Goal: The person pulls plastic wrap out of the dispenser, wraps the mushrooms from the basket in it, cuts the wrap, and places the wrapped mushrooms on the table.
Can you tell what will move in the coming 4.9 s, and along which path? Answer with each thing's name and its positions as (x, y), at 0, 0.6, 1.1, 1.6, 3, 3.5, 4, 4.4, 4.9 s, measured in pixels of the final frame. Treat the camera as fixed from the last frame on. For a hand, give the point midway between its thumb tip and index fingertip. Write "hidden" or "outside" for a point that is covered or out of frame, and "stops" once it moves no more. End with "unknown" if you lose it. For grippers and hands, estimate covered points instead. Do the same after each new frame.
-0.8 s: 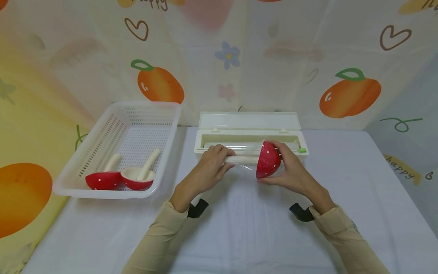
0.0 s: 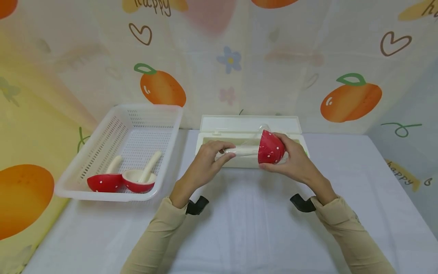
red and white mushroom-shaped scoop: (265, 149) (266, 151) (267, 157) (264, 172) (257, 183) stops
clear plastic wrap sheet: (246, 150) (247, 151) (247, 154) (245, 170) (241, 176) (279, 185) stops
left hand: (231, 152) (231, 151) (229, 160) (229, 175) (230, 188) (231, 178) (246, 165) (263, 155) (283, 151)
right hand: (260, 150) (263, 151) (266, 156) (264, 174) (261, 186) (278, 170) (291, 156) (294, 152) (293, 152)

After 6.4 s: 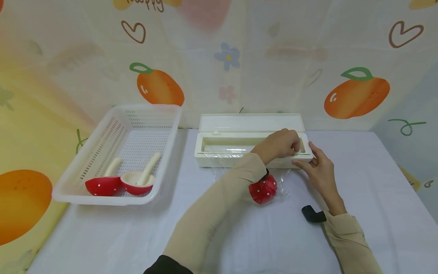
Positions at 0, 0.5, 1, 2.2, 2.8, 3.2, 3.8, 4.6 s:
green sliding cutter: (296, 151) (274, 153) (258, 153) (226, 152) (211, 153) (201, 152) (202, 153) (224, 153)
left hand: (290, 153) (269, 154) (253, 154) (220, 154) (205, 154) (197, 154) (196, 154) (218, 154)

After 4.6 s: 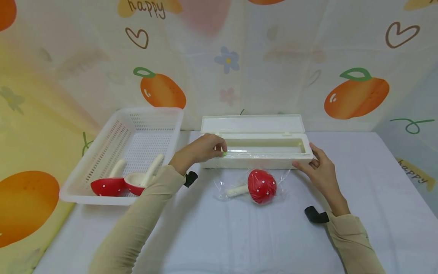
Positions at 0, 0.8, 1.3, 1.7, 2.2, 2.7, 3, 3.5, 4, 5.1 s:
green sliding cutter: (224, 154) (263, 153) (284, 153) (302, 153) (306, 154) stops
clear plastic wrap sheet: (238, 179) (238, 179) (238, 179) (238, 179) (238, 179) (238, 179) (238, 179) (238, 179) (238, 179) (254, 186)
left hand: (219, 155) (259, 154) (285, 155) (296, 155) (288, 153) (238, 153) (221, 159) (215, 160) (220, 161) (246, 198)
right hand: (297, 153) (297, 153) (297, 153) (297, 153) (298, 154) (296, 163) (291, 160) (290, 161) (286, 163) (271, 186)

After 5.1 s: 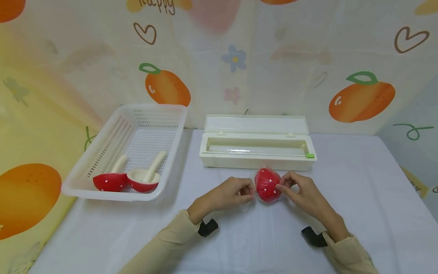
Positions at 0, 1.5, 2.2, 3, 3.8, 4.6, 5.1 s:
red and white mushroom-shaped scoop: (266, 186) (274, 189) (291, 187) (335, 176) (346, 166) (357, 169) (357, 169)
clear plastic wrap sheet: (257, 186) (268, 191) (284, 191) (327, 179) (344, 171) (358, 171) (358, 171)
left hand: (249, 198) (255, 192) (255, 195) (236, 171) (215, 149) (216, 151) (216, 152)
right hand: (274, 187) (273, 182) (292, 179) (343, 169) (357, 148) (301, 150) (288, 157)

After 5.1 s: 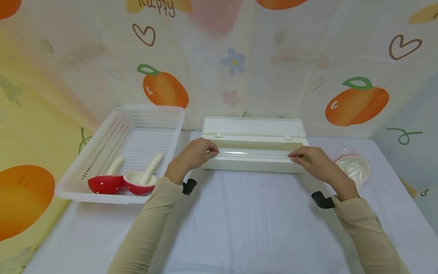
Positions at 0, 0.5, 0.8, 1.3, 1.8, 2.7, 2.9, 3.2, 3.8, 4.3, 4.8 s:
clear plastic wrap sheet: (254, 155) (254, 154) (254, 154) (254, 153) (255, 152) (256, 148) (256, 147) (257, 146) (258, 144) (260, 142) (262, 142)
left hand: (214, 154) (214, 151) (214, 149) (213, 150) (213, 148) (211, 142) (211, 140) (209, 137) (207, 131) (206, 127) (202, 126)
right hand: (286, 159) (287, 155) (288, 152) (289, 153) (291, 152) (295, 145) (296, 142) (299, 140) (306, 137) (313, 134) (322, 139)

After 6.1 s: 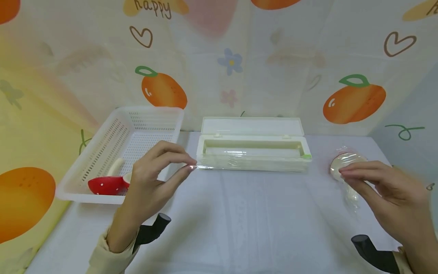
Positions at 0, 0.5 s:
clear plastic wrap sheet: (263, 163) (260, 193)
left hand: (191, 165) (194, 222)
right hand: (340, 182) (323, 224)

